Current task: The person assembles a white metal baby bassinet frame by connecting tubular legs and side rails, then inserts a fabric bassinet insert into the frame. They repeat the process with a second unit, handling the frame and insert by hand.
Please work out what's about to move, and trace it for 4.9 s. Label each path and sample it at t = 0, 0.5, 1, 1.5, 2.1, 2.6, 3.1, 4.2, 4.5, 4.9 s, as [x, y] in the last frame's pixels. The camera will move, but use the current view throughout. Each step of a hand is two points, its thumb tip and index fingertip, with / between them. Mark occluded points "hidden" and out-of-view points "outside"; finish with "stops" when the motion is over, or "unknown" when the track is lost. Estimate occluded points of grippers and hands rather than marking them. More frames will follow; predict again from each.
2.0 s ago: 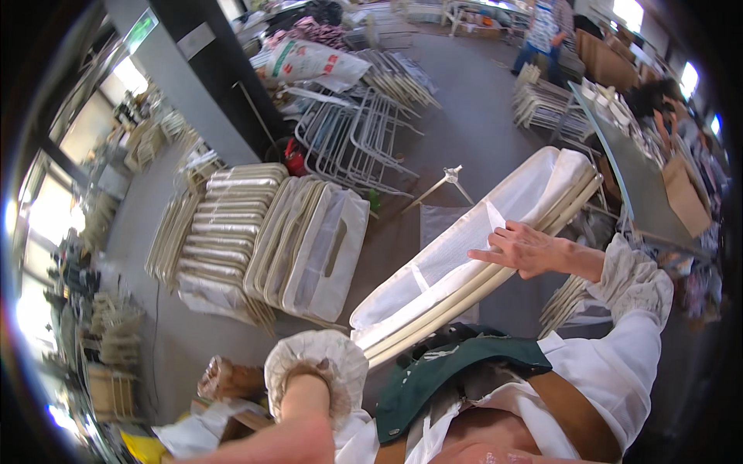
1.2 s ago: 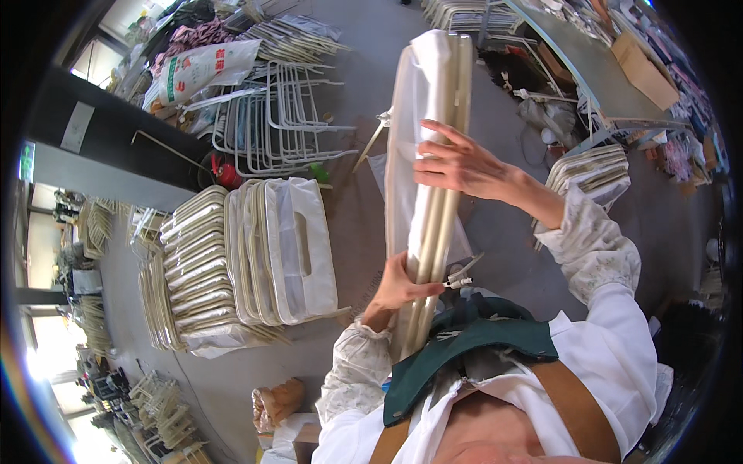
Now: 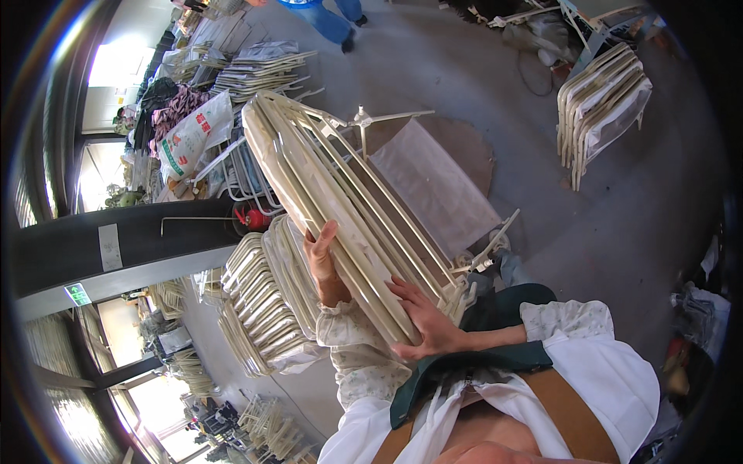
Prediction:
cream folding tubular frame with white fabric basket: [346, 218] [364, 201] [379, 207] [376, 222] [364, 254] [404, 248] [426, 229] [444, 242] [446, 241] [442, 234]
left hand: [331, 225]/[326, 204] [348, 212]/[352, 199] [370, 190]/[366, 188] [350, 191]/[347, 187] [454, 295]/[456, 294] [468, 290]/[471, 291] [478, 287]/[480, 290] [474, 296]/[475, 298] [475, 299]/[474, 299] [476, 293]/[469, 286]
right hand: [394, 347]/[388, 298] [423, 330]/[421, 281] [447, 324]/[442, 266] [473, 338]/[465, 313] [421, 380]/[421, 367] [524, 276]/[514, 267] [498, 274]/[490, 274] [508, 266]/[507, 274] [509, 270]/[502, 262] [478, 284]/[462, 271]

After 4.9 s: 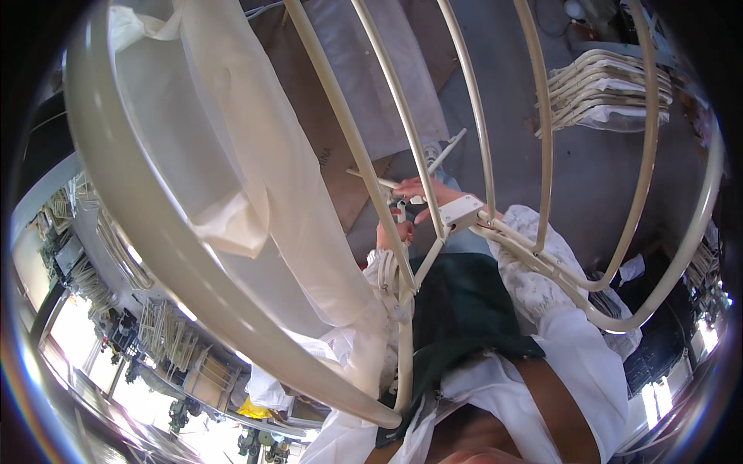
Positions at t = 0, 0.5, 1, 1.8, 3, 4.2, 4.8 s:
cream folding tubular frame with white fabric basket: [377, 133] [394, 115] [370, 118] [362, 135] [361, 139] [366, 138] [342, 141]
left hand: [409, 224]/[399, 211] [401, 218]/[393, 211] [402, 192]/[402, 185] [372, 212]/[381, 220] [364, 221]/[381, 214] [367, 223]/[383, 216] [368, 219]/[382, 206]
right hand: [420, 220]/[400, 196] [462, 224]/[441, 206] [457, 204]/[430, 197] [417, 204]/[416, 195] [416, 192]/[413, 189] stops

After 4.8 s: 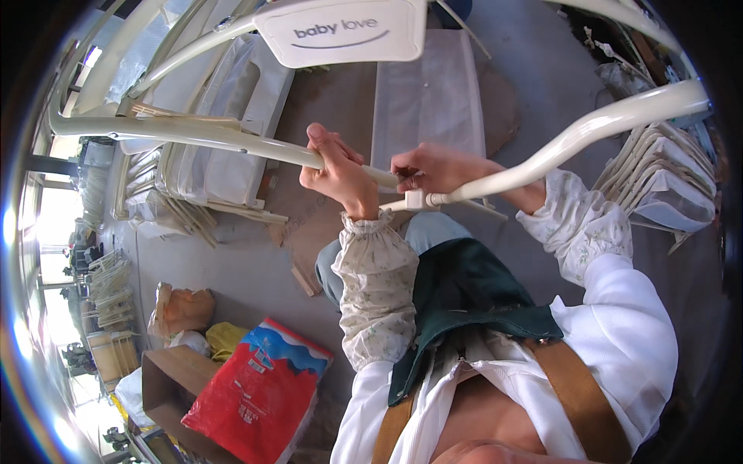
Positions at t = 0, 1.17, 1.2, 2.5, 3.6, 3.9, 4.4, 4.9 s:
cream folding tubular frame with white fabric basket: [337, 29] [375, 51] [372, 46] [369, 12] [274, 73] [269, 70] [343, 85] [368, 72]
left hand: [309, 126]/[344, 143] [349, 136]/[366, 149] [353, 142]/[368, 154] [73, 136]/[117, 115] [39, 157]/[69, 139] [41, 161]/[65, 143] [135, 163]/[154, 154] [146, 187]/[166, 197]
right hand: [405, 187]/[403, 184] [520, 118]/[546, 196] [521, 128]/[544, 203] [537, 254]/[521, 250] [265, 150]/[250, 151] [280, 158]/[259, 153] [259, 202]/[269, 143] [224, 107]/[264, 85]

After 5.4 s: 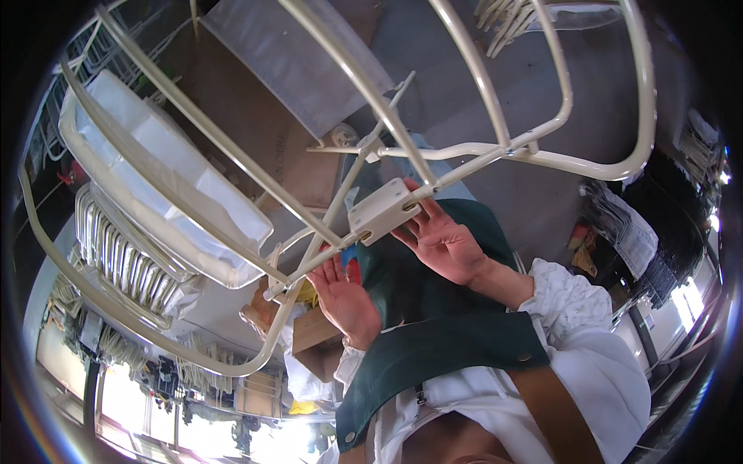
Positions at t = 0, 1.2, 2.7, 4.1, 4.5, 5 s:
cream folding tubular frame with white fabric basket: [325, 110] [300, 62] [259, 63] [268, 69] [249, 67] [230, 107]
left hand: [310, 274]/[318, 250] [403, 192]/[427, 182] [195, 315]/[182, 318] [235, 253]/[236, 246] [230, 273]/[228, 265] [231, 343]/[230, 329]
right hand: [423, 241]/[403, 186] [539, 157]/[512, 141] [475, 123]/[501, 82] [364, 222]/[327, 200] [359, 215]/[329, 177] [353, 213]/[326, 177]

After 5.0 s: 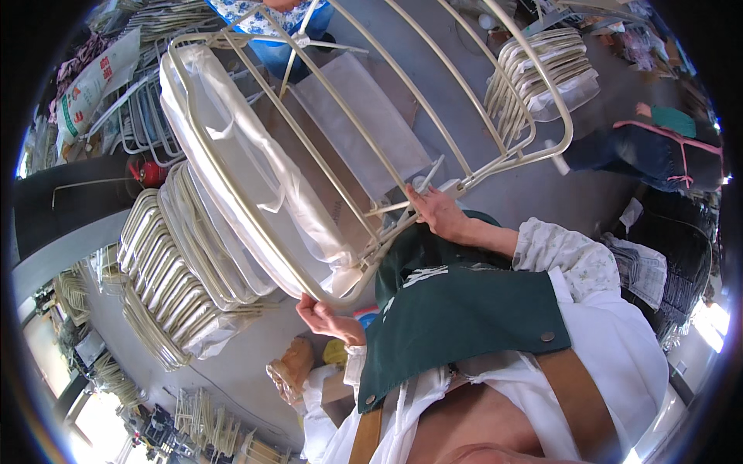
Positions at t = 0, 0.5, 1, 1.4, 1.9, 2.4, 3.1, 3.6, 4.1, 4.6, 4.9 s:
cream folding tubular frame with white fabric basket: [354, 133] [355, 136] [351, 115] [343, 106] [336, 106] [345, 101] [344, 112] [356, 136] [357, 162] [357, 193] [365, 197]
left hand: [315, 295]/[311, 292] [321, 278]/[291, 282] [314, 273]/[288, 265] [312, 274]/[293, 269] [318, 279]/[300, 271] [311, 269]/[292, 265] [309, 271]/[287, 269] [276, 297]/[272, 283] [392, 230]/[405, 231] [416, 217]/[418, 223] [416, 221]/[414, 225]
right hand: [421, 218]/[409, 185] [438, 214]/[430, 202] [431, 210]/[431, 201] [436, 208]/[438, 199] [423, 207]/[419, 202] [434, 208]/[430, 193] [440, 151]/[449, 119] [507, 199]/[505, 176] [458, 190]/[450, 197] [428, 182]/[424, 188] [426, 179]/[424, 187]

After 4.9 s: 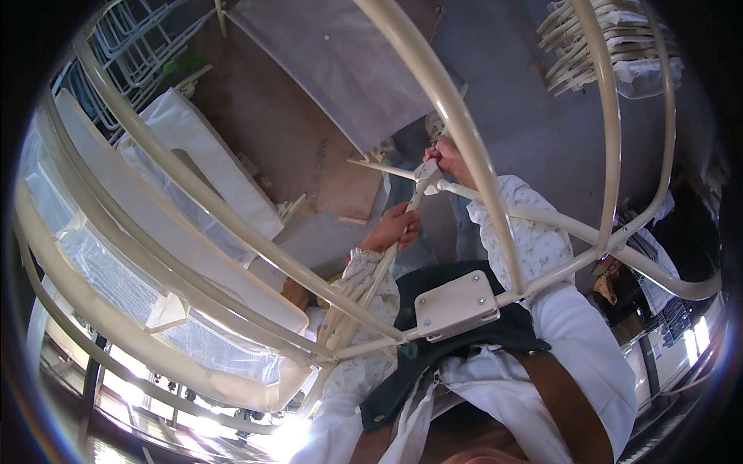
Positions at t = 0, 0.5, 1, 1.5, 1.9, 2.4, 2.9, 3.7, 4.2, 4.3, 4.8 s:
cream folding tubular frame with white fabric basket: [342, 168] [348, 186] [344, 140] [337, 84] [302, 50] [248, 76] outside [228, 44] outside outside outside
left hand: [418, 212]/[414, 218] [421, 227]/[420, 232] [411, 213]/[411, 219] [377, 232]/[394, 233] [337, 240]/[363, 220] [243, 365]/[250, 321] [285, 400]/[271, 382] outside/[295, 450] outside outside unknown
right hand: [439, 137]/[436, 149] [441, 134]/[438, 146] [488, 257]/[489, 253] [451, 325]/[444, 302] [446, 323]/[437, 293] [469, 325]/[473, 295] [540, 276]/[550, 244] [470, 151]/[466, 139] unknown

